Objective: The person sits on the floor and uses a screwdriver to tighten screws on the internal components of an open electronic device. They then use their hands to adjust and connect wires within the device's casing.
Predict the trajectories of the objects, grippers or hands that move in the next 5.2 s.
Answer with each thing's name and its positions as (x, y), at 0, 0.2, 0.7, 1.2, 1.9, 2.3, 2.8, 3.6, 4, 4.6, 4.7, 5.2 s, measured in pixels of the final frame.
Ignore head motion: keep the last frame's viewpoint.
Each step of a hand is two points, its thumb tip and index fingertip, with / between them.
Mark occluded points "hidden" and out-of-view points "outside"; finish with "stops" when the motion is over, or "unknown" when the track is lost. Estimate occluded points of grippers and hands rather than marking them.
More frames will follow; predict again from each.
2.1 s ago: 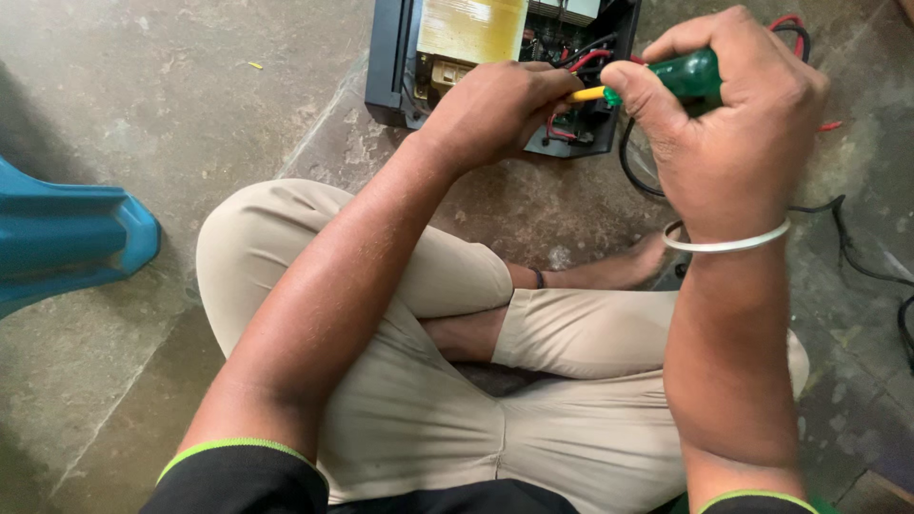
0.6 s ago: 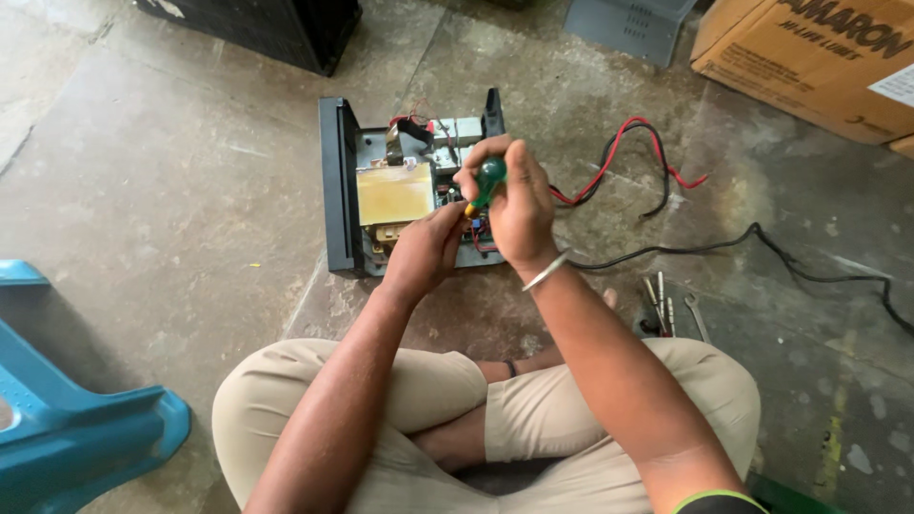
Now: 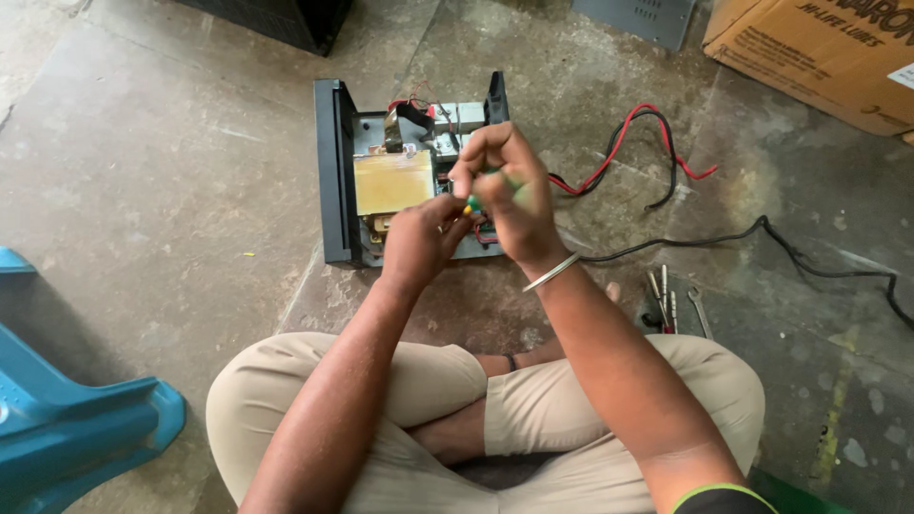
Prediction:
screwdriver with green handle and yellow shaft: (478, 200) (472, 191) (482, 190) (465, 186) (459, 181) (457, 185) (450, 192) (464, 198) (490, 195) (459, 201) (455, 200) (477, 191)
left hand: (473, 219)/(462, 209) (471, 225)/(460, 213) (473, 219)/(468, 212) (469, 216)/(464, 210) (462, 211)/(445, 204) (468, 211)/(440, 201) (460, 217)/(446, 199) (465, 254)/(453, 239) (458, 243)/(450, 224) (456, 241)/(452, 220) stops
right hand: (498, 184)/(471, 167) (496, 164)/(459, 175) (502, 158)/(460, 176) (479, 175)/(442, 172) (471, 168)/(450, 153) (478, 179)/(461, 163) (472, 181)/(441, 174) (499, 170)/(473, 160) (555, 161)/(488, 157) (487, 186)/(456, 158) (482, 187)/(449, 155) (437, 169)/(425, 201)

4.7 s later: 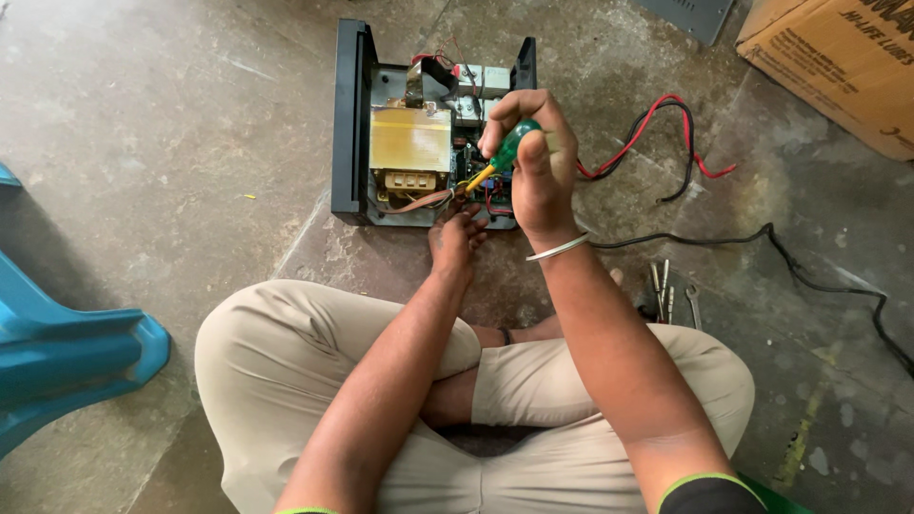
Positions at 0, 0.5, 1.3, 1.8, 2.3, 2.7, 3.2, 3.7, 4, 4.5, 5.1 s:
screwdriver with green handle and yellow shaft: (501, 161) (508, 162) (571, 134) (592, 130) (596, 131) (597, 133) (634, 120) (717, 156) (733, 154) (657, 153) (569, 176)
left hand: (465, 216)/(462, 196) (463, 213)/(468, 198) (447, 208)/(458, 202) (454, 208)/(466, 205) (454, 204)/(464, 202) (455, 205)/(468, 201) (465, 218)/(474, 232) (283, 202)/(285, 216) (272, 217)/(275, 230) (428, 127)/(421, 135) (521, 211)/(516, 207)
right hand: (538, 148)/(498, 116) (472, 134)/(453, 166) (544, 101)/(510, 137) (565, 96)/(527, 130) (569, 96)/(530, 131) (567, 99)/(530, 134) (614, 82)/(561, 114) (706, 124)/(655, 165) (722, 129)/(670, 166) (640, 130)/(581, 143) (545, 156)/(514, 168)

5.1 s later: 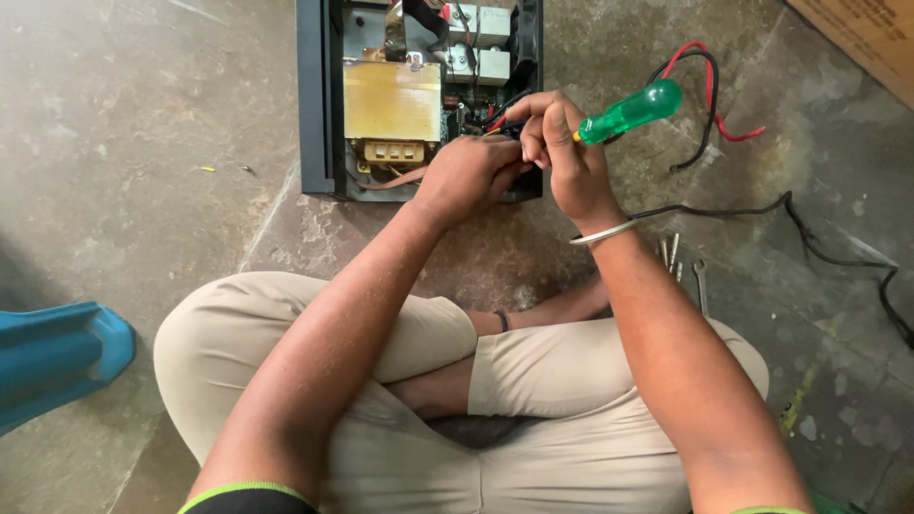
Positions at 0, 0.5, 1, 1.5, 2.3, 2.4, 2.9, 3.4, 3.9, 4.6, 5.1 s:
screwdriver with green handle and yellow shaft: (586, 134) (585, 137) (578, 139) (572, 136) (565, 132) (556, 135) (540, 122) (550, 129) (563, 128) (563, 124) (570, 121)
left hand: (522, 169)/(516, 164) (495, 144)/(509, 130) (488, 124)/(497, 111) (527, 164)/(521, 157) (529, 164)/(515, 155) (530, 165)/(516, 149) (536, 156)/(518, 136) (534, 160)/(537, 142) (542, 165)/(539, 149) (543, 159)/(525, 133) (512, 192)/(485, 182)
right hand: (559, 109)/(516, 119) (557, 112)/(516, 119) (553, 112)/(514, 121) (529, 107)/(518, 98) (616, 123)/(593, 102) (622, 115)/(596, 95) (594, 106)/(565, 81) (629, 87)/(580, 86) (652, 88)/(585, 80) (625, 114)/(587, 85) (653, 91)/(577, 90)

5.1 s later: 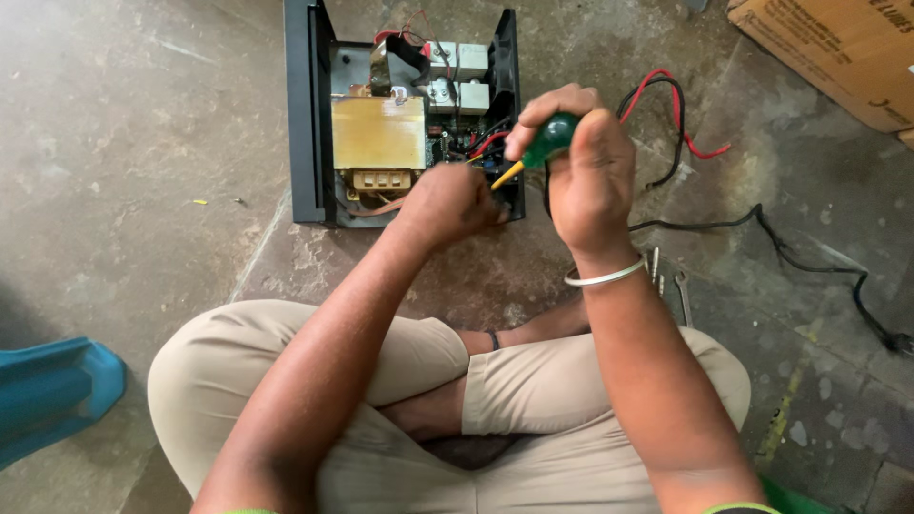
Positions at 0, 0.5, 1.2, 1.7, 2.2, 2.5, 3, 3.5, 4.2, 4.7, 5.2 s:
screwdriver with green handle and yellow shaft: (531, 156) (561, 162) (556, 160) (585, 145) (612, 130) (621, 134) (662, 132) (696, 151) (721, 156) (738, 145) (758, 190)
left hand: (496, 218)/(470, 210) (493, 217)/(492, 200) (492, 207)/(494, 208) (481, 212)/(487, 212) (476, 214)/(478, 209) (474, 221)/(464, 211) (485, 221)/(475, 223) (475, 212)/(464, 219) (487, 223)/(454, 212) (454, 240)/(443, 243) (223, 200)/(211, 208)
right hand: (600, 127)/(537, 126) (647, 133)/(551, 111) (649, 137)/(563, 109) (707, 102)/(609, 85) (768, 73)/(668, 64) (764, 78)/(671, 72) (843, 88)/(727, 60) outside/(764, 99) outside/(800, 114) outside/(825, 100) (827, 119)/(766, 116)

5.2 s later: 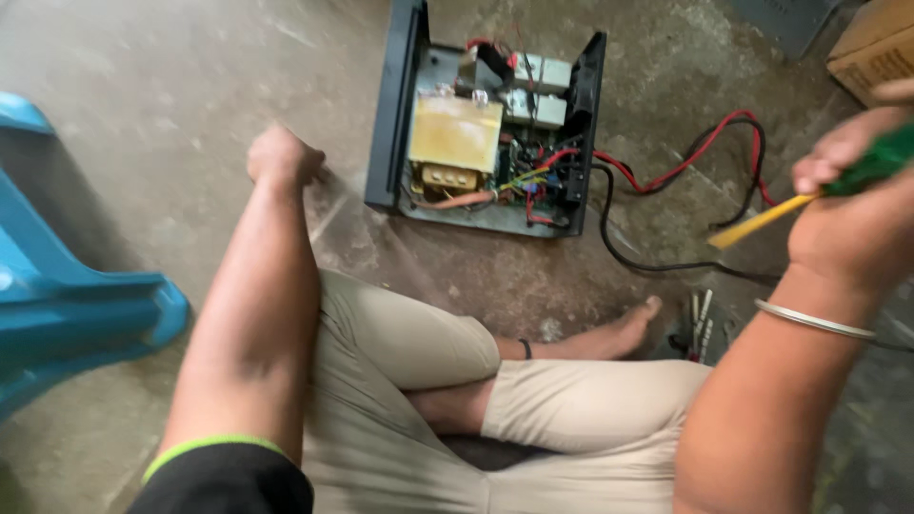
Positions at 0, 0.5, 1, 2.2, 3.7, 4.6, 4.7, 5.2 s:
screwdriver with green handle and yellow shaft: (820, 191) (617, 178) (640, 233) (708, 39) (669, 131) (603, 239) (591, 242) (712, 143)
open black inverter with yellow transformer: (486, 128) (478, 123) (480, 147) (491, 172) (493, 171) (476, 91) (481, 95) (546, 78)
left hand: (312, 159)/(300, 164) (391, 71)/(366, 72) (410, 121)/(376, 107) (515, 79)/(545, 59) (425, 136)/(396, 126) unknown
right hand: (900, 120)/(838, 120) (563, 184)/(586, 186) (566, 214)/(589, 209) (824, 24)/(746, 60) (590, 105)/(609, 111) (549, 227)/(549, 212) (544, 245)/(544, 235) (660, 132)/(631, 151)

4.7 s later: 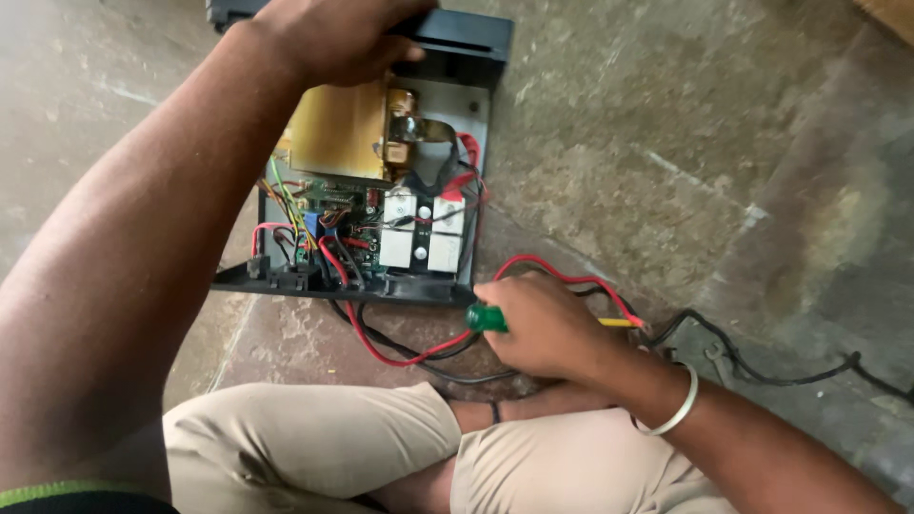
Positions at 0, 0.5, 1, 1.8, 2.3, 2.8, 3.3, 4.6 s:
screwdriver with green handle and yellow shaft: (550, 320) (679, 412) outside (536, 499) outside outside outside (513, 457)
open black inverter with yellow transformer: (368, 157) (404, 211) stops
left hand: (421, 62)/(429, 20) (550, 236)/(582, 180) (476, 405)/(492, 371) (456, 395)/(452, 380) (448, 412)/(453, 380) (437, 399)/(442, 386) (442, 407)/(470, 380) (496, 438)/(486, 402)
right hand: (493, 334)/(492, 317) (590, 426)/(559, 383) outside outside/(461, 478) outside/(418, 464) outside/(419, 475) outside outside

